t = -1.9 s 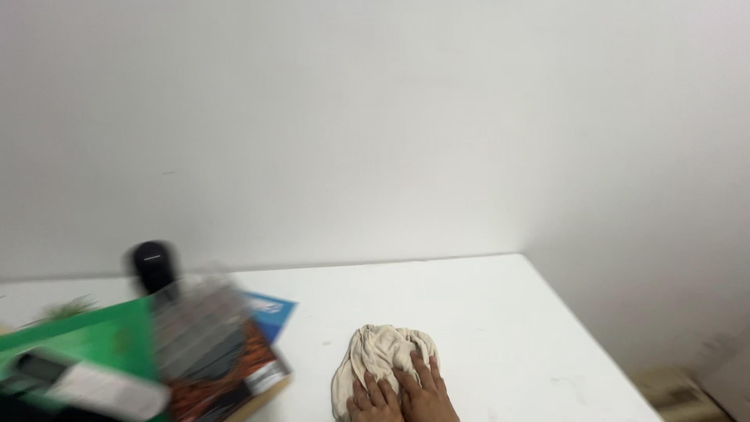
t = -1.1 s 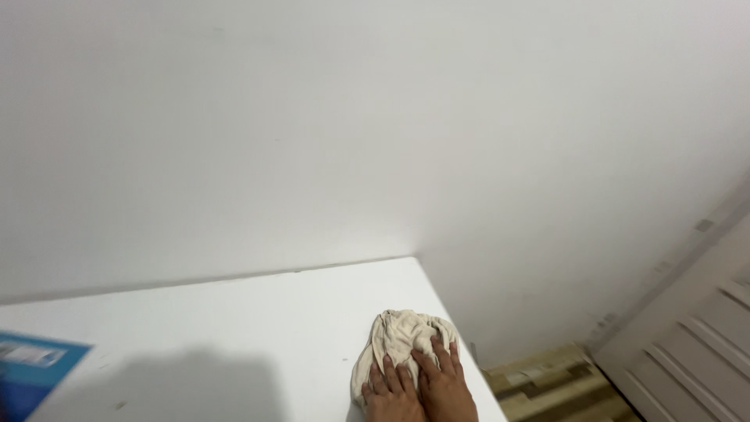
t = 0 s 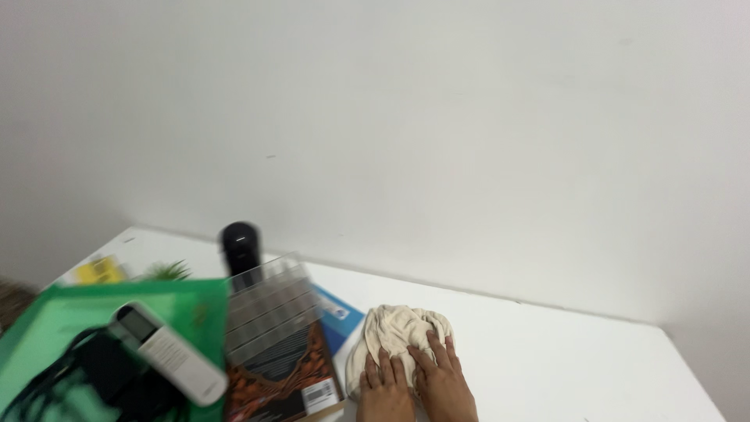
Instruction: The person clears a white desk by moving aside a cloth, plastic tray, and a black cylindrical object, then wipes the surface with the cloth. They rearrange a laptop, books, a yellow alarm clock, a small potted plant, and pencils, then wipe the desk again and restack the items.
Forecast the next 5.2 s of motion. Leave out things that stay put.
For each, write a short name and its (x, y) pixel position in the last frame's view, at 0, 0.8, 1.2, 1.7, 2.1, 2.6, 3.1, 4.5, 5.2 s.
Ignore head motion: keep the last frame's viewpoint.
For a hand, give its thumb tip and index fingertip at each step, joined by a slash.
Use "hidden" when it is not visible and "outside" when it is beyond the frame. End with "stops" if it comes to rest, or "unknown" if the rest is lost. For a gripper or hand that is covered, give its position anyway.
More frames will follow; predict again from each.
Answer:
beige cloth: (398, 340) (590, 370) (565, 348) (403, 311) (361, 315) (348, 305) (379, 318) stops
clear plastic compartment tray: (270, 308) (270, 308) (270, 308) (270, 308) (270, 308) (270, 308) (287, 315) (594, 350) (622, 353)
left hand: (408, 387)/(393, 358) (592, 418)/(576, 385) (573, 405)/(546, 368) (404, 361)/(388, 336) (365, 355)/(355, 339) (337, 323)/(334, 314) (264, 298)/(264, 279) (566, 342)/(543, 306) (590, 354)/(562, 315)
right hand: (420, 371)/(412, 346) (613, 405)/(605, 377) (586, 377)/(575, 352) (418, 332)/(410, 314) (373, 338)/(367, 324) (347, 307)/(345, 302) (319, 305)/(321, 302) (668, 382)/(655, 376) (681, 382)/(666, 380)

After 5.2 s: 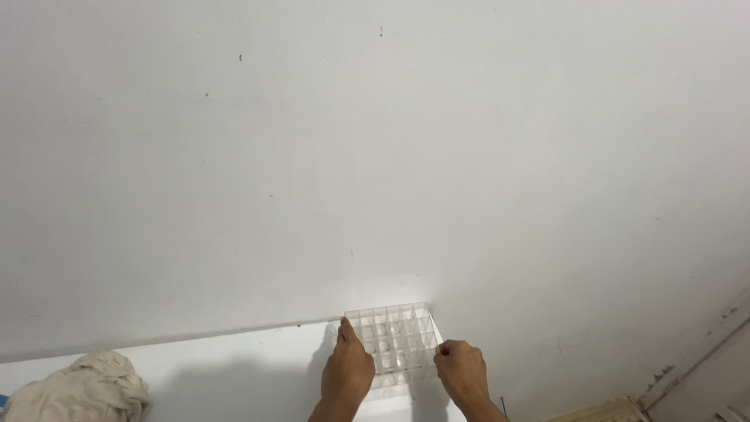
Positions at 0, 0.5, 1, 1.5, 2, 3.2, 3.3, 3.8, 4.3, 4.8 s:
clear plastic compartment tray: (393, 345) (390, 333) (387, 327) (368, 325) stops
left hand: (359, 356)/(337, 320) (358, 348)/(335, 316) (359, 340)/(337, 311) (231, 330)/(211, 296) outside outside outside outside outside outside
right hand: (444, 357)/(437, 357) (436, 343)/(431, 347) (429, 336)/(430, 339) (335, 294)/(347, 278) (51, 358)/(74, 325) outside outside outside outside outside

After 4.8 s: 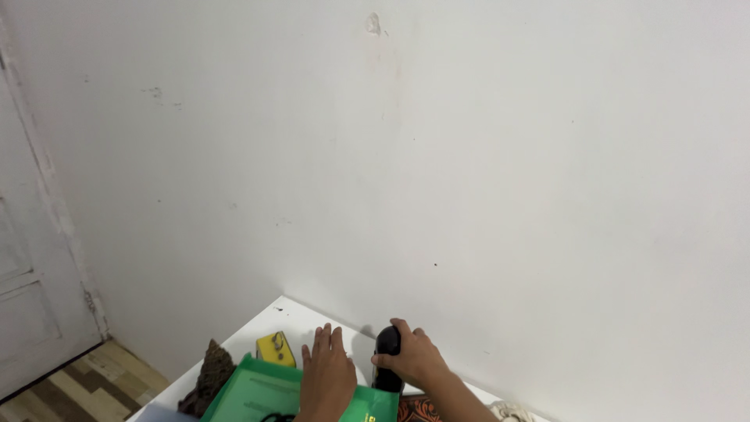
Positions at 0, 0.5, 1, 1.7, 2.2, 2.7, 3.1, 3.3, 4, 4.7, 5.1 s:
black cylindrical speaker: (388, 358) (434, 347) outside outside outside outside outside outside outside outside outside
left hand: (347, 361)/(336, 331) (393, 361)/(387, 324) outside/(594, 383) outside/(747, 418) outside outside outside outside outside/(659, 402) outside outside
right hand: (373, 360)/(396, 318) (442, 357)/(440, 316) outside/(604, 379) outside outside outside outside outside outside outside outside

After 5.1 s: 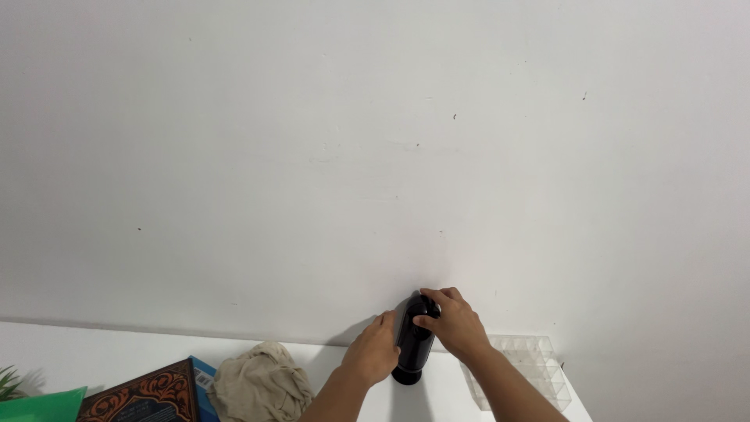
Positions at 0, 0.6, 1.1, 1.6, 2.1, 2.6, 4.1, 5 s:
black cylindrical speaker: (415, 338) (416, 336) (431, 321) stops
brown conch-shaped ornament: hidden hidden outside outside outside outside (390, 358) (398, 361)
left hand: (395, 350)/(389, 313) (395, 350)/(391, 312) (266, 349)/(274, 309) outside outside outside (391, 304)/(390, 312) (402, 319)/(401, 326)
right hand: (415, 322)/(424, 293) (430, 305)/(429, 288) (324, 298)/(327, 275) (50, 383)/(56, 347) outside outside (416, 330)/(412, 317) (417, 340)/(412, 334)

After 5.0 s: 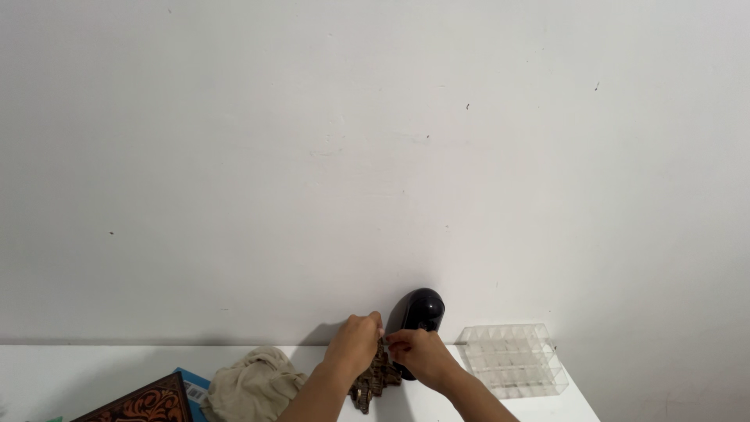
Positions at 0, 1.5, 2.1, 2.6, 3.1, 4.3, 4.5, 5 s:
brown conch-shaped ornament: (374, 375) (359, 363) stops
left hand: (379, 329)/(377, 336) (108, 402)/(94, 366) outside outside outside outside outside outside
right hand: (394, 351)/(390, 344) (254, 344)/(253, 331) outside outside outside/(177, 421) outside outside/(152, 404) (33, 419)/(41, 379)

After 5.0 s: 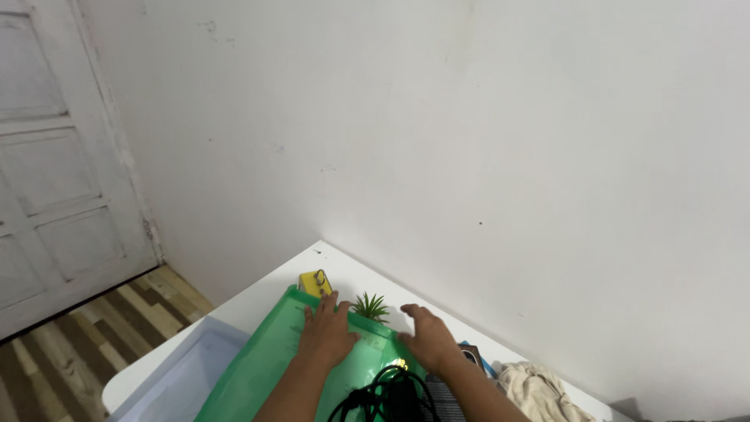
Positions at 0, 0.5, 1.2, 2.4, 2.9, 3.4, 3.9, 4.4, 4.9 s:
beige cloth: (543, 395) (559, 421) outside outside outside outside outside stops
white remote control: (472, 358) (472, 358) (472, 358) outside outside outside outside stops
black power adapter with cable: (390, 399) (390, 399) (390, 399) (390, 399) (390, 399) (390, 399) (390, 399) outside outside
left hand: (356, 338)/(346, 304) (358, 329)/(351, 301) (471, 395)/(479, 366) (453, 380)/(451, 359) outside outside outside/(505, 396) (299, 392)/(287, 362) outside/(499, 400)
right hand: (403, 336)/(406, 310) (513, 420)/(516, 393) outside outside outside outside outside outside/(423, 400) outside

